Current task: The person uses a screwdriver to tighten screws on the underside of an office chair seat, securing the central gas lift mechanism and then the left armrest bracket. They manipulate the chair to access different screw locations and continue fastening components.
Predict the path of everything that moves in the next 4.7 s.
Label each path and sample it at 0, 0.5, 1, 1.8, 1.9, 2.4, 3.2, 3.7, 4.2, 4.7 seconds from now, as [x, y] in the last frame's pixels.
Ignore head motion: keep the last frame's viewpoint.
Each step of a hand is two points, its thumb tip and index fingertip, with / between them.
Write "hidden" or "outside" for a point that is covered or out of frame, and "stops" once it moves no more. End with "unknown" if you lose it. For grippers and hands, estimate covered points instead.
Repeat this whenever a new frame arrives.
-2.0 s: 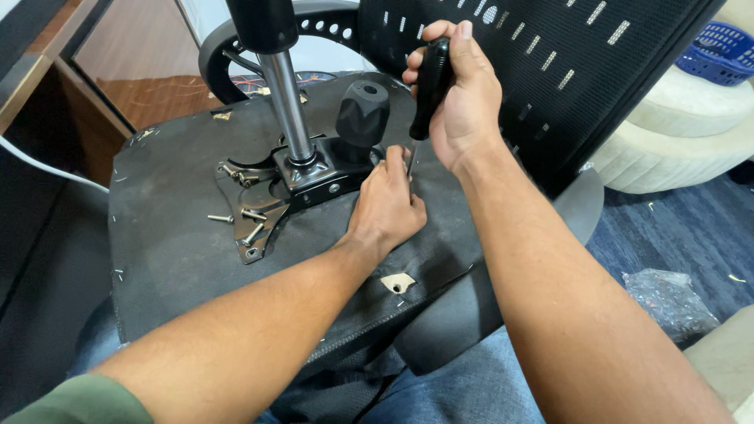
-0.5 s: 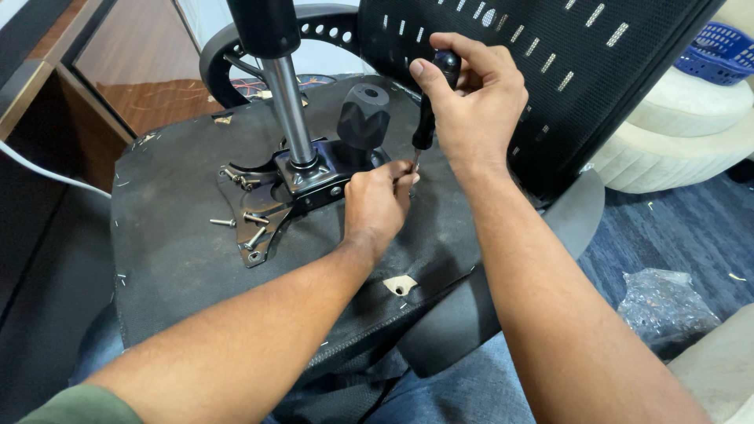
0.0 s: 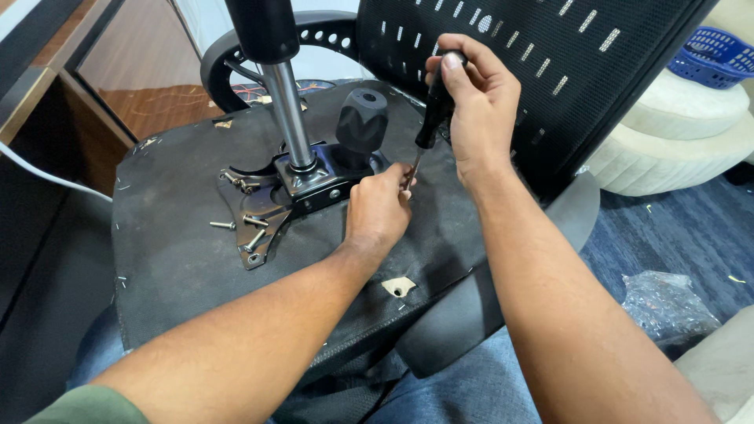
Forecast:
right hand: [443, 56]/[438, 35] [448, 49]/[431, 42] [447, 44]/[437, 38] [451, 46]/[423, 50] [458, 43]/[426, 52] [463, 39]/[427, 50] [461, 47]/[450, 69] [478, 29]/[451, 69] [471, 29]/[439, 54] [472, 43]/[462, 71]

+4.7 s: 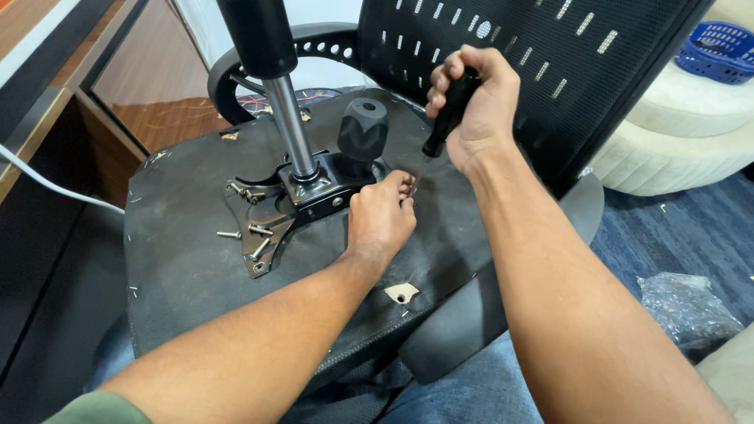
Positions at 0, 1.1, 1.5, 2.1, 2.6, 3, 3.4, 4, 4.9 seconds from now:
black-handled screwdriver: [444, 128] [436, 124] [442, 125] [429, 124] [439, 123] [436, 123] [439, 125] stops
right hand: [470, 48]/[460, 76] [470, 39]/[445, 55] [496, 39]/[464, 65] [468, 43]/[437, 49] [435, 70]/[458, 50] [436, 75]/[449, 45] [435, 67]/[445, 56] [460, 51]/[457, 57] [450, 60]/[452, 53]

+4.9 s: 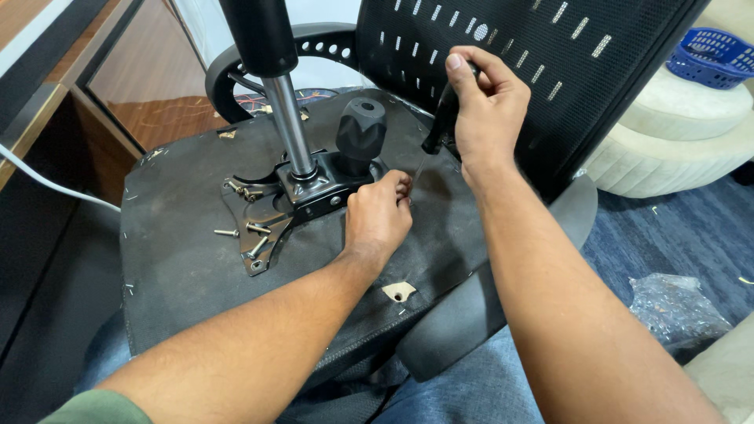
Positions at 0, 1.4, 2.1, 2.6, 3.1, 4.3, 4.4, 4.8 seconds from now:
right hand: [450, 61]/[452, 54] [487, 42]/[455, 61] [479, 47]/[450, 56] [425, 75]/[437, 60] [455, 59]/[449, 48] [449, 55]/[442, 46] [457, 55]/[442, 50] [486, 43]/[458, 68]

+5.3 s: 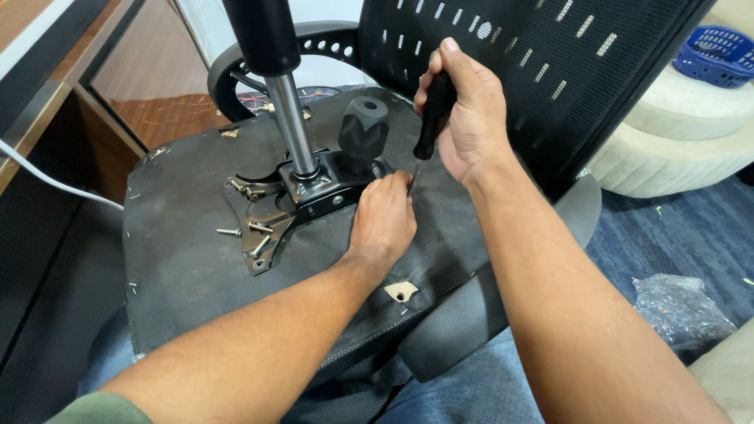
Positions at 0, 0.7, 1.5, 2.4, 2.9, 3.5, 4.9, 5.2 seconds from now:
right hand: [449, 42]/[434, 73] [494, 44]/[464, 88] [477, 24]/[444, 75] [475, 36]/[449, 67] [476, 43]/[444, 73] [469, 44]/[443, 67] [469, 41]/[456, 76] [469, 42]/[444, 63]

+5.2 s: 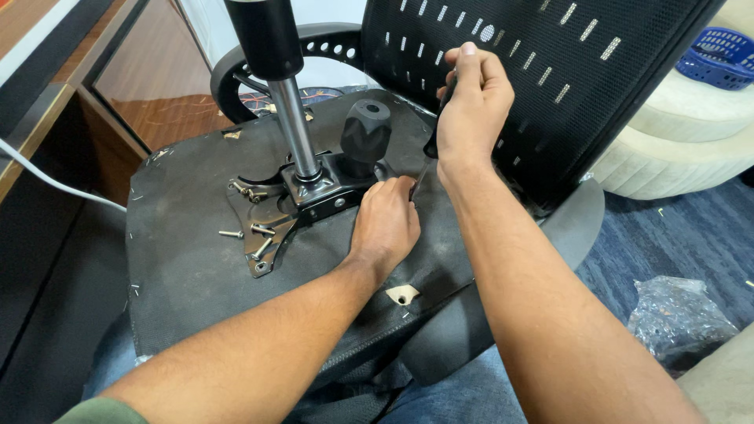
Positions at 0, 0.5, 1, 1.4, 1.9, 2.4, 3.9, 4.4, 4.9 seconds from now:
black-handled screwdriver: [436, 135] [439, 134] [436, 131] [442, 135] [431, 134] [437, 134] [431, 129] [430, 129] [419, 137]
right hand: [471, 45]/[446, 67] [470, 51]/[455, 82] [472, 49]/[440, 64] [491, 58]/[462, 83] [456, 62]/[445, 75] [482, 54]/[454, 73] [456, 43]/[433, 56] [461, 57]/[428, 51] [425, 86]/[418, 57]

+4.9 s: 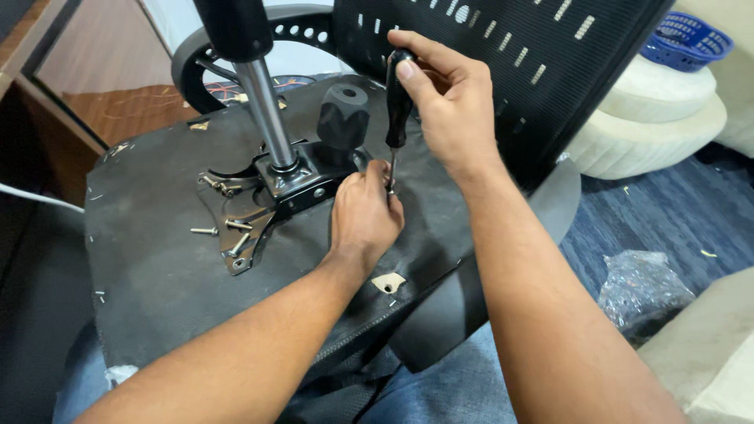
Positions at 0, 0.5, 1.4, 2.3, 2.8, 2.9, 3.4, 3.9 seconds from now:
left hand: [390, 195]/[385, 168] [384, 195]/[384, 175] [387, 195]/[385, 176] [385, 199]/[380, 164] [386, 199]/[381, 164] [386, 199]/[379, 163] [389, 180]/[384, 150] [413, 128]/[430, 105]
right hand: [401, 65]/[393, 35] [383, 62]/[413, 51] [377, 73]/[413, 48] [406, 78]/[401, 37] [403, 57]/[413, 44] [407, 63]/[407, 48] [418, 54]/[407, 52] [420, 59]/[412, 42]

